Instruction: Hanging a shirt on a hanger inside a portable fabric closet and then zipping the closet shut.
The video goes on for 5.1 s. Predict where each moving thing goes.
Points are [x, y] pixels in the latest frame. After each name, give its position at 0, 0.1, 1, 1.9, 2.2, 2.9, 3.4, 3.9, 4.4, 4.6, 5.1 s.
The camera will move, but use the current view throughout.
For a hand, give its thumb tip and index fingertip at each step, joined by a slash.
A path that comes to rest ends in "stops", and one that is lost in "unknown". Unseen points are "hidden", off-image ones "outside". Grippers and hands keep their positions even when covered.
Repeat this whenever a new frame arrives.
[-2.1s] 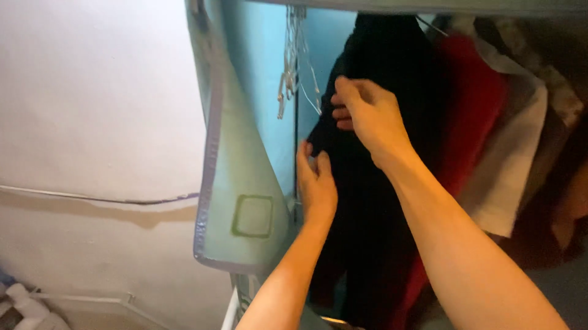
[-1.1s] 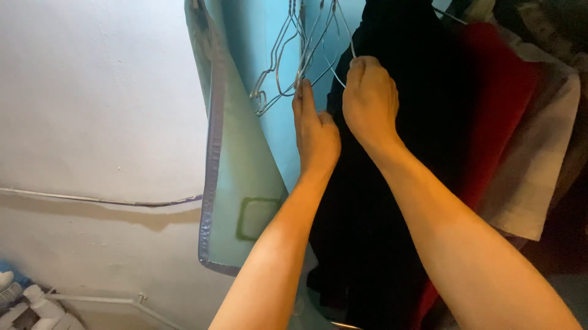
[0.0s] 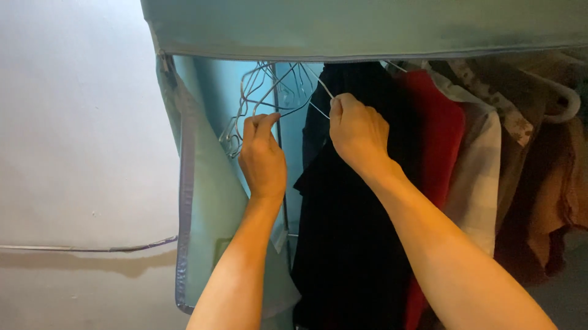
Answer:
silver wire hanger: [315, 90] [315, 88] [306, 86] [310, 98] [316, 83] [366, 152] [506, 243] outside outside outside outside
bunch of empty wire hangers: [257, 103] [260, 101] [260, 116] [260, 116] [260, 116] [260, 116] [260, 116] [260, 116] [260, 116] [260, 116] hidden
left hand: [266, 126]/[278, 117] [264, 122]/[277, 113] [308, 147]/[314, 120] [306, 146]/[313, 158] [299, 148]/[298, 141] [312, 172]/[287, 162] [415, 239]/[397, 207] outside outside outside outside
right hand: [337, 98]/[334, 109] [335, 97]/[334, 107] [312, 92]/[301, 121] [315, 113]/[311, 116] [345, 88]/[337, 100] [434, 211]/[424, 213] outside outside outside outside outside

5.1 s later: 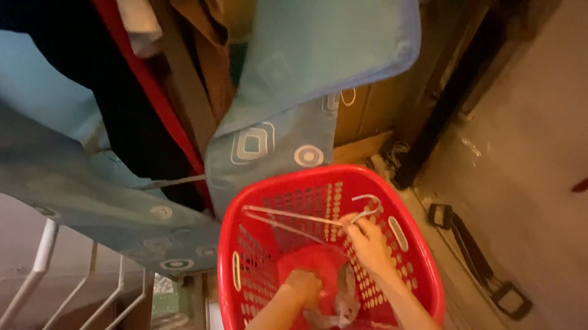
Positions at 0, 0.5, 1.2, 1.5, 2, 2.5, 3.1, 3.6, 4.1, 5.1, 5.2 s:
silver wire hanger: [322, 229] [317, 216] [312, 223] [311, 220] [308, 218] [306, 215] [328, 203] [307, 227] [301, 241] [300, 245] [315, 258]
beige socks: [340, 303] [340, 303] [340, 303] [330, 292] [332, 271] [330, 254] [307, 249] [263, 262] [272, 307] outside [228, 317]
left hand: [314, 311]/[313, 294] [324, 319]/[322, 298] [318, 308]/[320, 308] [322, 320]/[323, 318] [336, 308]/[339, 296] [355, 294]/[349, 291] [325, 245]/[331, 243] [290, 226]/[291, 216] [290, 229]/[294, 217] [275, 234]/[275, 224] [271, 219]/[272, 210]
right hand: [348, 225]/[338, 226] [344, 215]/[335, 214] [329, 216]/[324, 215] [329, 213]/[324, 211] [326, 211]/[320, 212] [322, 209]/[316, 211] [347, 204]/[340, 205] [323, 218]/[316, 223] [320, 227]/[310, 239] [325, 233]/[314, 245] [324, 231]/[314, 242]

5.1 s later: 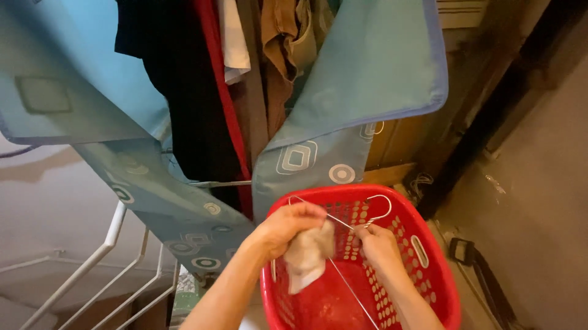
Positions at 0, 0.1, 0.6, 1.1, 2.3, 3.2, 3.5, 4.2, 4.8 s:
silver wire hanger: [338, 237] [350, 248] [331, 234] [326, 231] [216, 155] [45, 43] [75, 27] outside outside
beige socks: [309, 255] [322, 239] [328, 277] [314, 274] [230, 200] [88, 113] [116, 97] [60, 43] outside
left hand: [321, 223]/[321, 216] [319, 212]/[319, 206] [320, 239]/[326, 233] [297, 221]/[295, 211] [203, 119]/[212, 125] [75, 16]/[88, 25] [83, 2]/outside outside outside
right hand: [359, 229]/[350, 238] [359, 228]/[349, 236] [352, 226]/[344, 233] [343, 221]/[339, 227] [260, 202]/[249, 189] [85, 49]/[90, 52] [112, 35]/[115, 41] outside outside

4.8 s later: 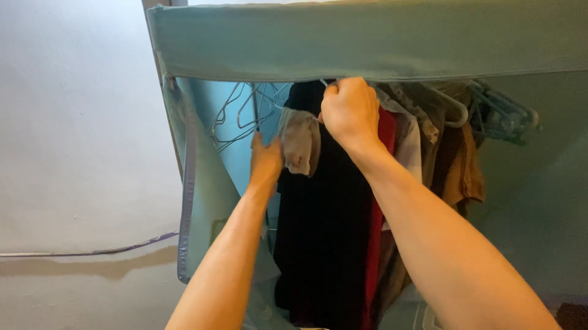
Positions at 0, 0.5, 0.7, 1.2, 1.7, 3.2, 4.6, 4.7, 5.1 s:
silver wire hanger: [305, 97] [292, 83] [290, 84] [291, 103] [303, 107] hidden hidden hidden hidden
teal closet flap with green square: [210, 225] [210, 225] [210, 225] [210, 225] [210, 225] [210, 225] [210, 225] [210, 225] outside
teal closet flap with white patterns: [542, 266] [542, 266] [542, 266] [542, 266] [542, 266] [542, 266] [542, 266] [542, 266] [397, 329]
left hand: [275, 137]/[256, 134] [278, 134]/[259, 129] [280, 135]/[262, 129] [296, 135]/[284, 130] [338, 201]/[330, 196] outside outside outside outside
right hand: [334, 92]/[324, 113] [319, 75]/[311, 92] [316, 80]/[310, 90] [297, 98]/[303, 99] [351, 199]/[354, 193] outside outside outside outside

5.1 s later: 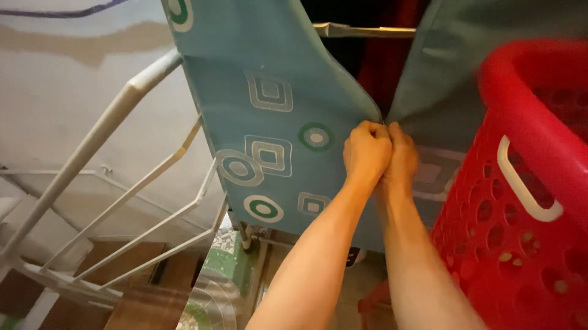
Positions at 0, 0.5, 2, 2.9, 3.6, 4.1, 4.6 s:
teal closet flap with green square: [266, 82] [265, 32] outside outside outside outside outside
teal closet flap with white patterns: [441, 82] outside hidden hidden hidden hidden hidden
left hand: [381, 128]/[385, 133] [399, 71]/[403, 80] unknown
right hand: [391, 125]/[380, 131] [390, 85]/[382, 93] unknown

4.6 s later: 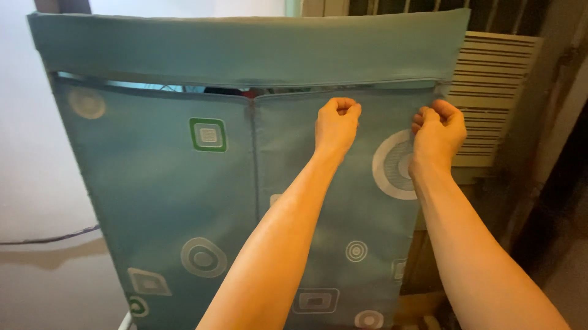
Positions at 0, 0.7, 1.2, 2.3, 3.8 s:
teal closet flap with green square: [175, 206] [175, 206] [175, 206] [175, 206] [201, 163]
teal closet flap with white patterns: [349, 202] [349, 202] [325, 181] [328, 180] [300, 185]
left hand: [355, 108]/[355, 107] [416, 90]/[419, 90] [424, 87]/[426, 94] [227, 91]/[237, 95] [29, 78]/[31, 81]
right hand: [427, 113]/[434, 105] [424, 99]/[436, 96] [425, 92]/[424, 101] [240, 97]/[242, 102] [35, 87]/[17, 88]

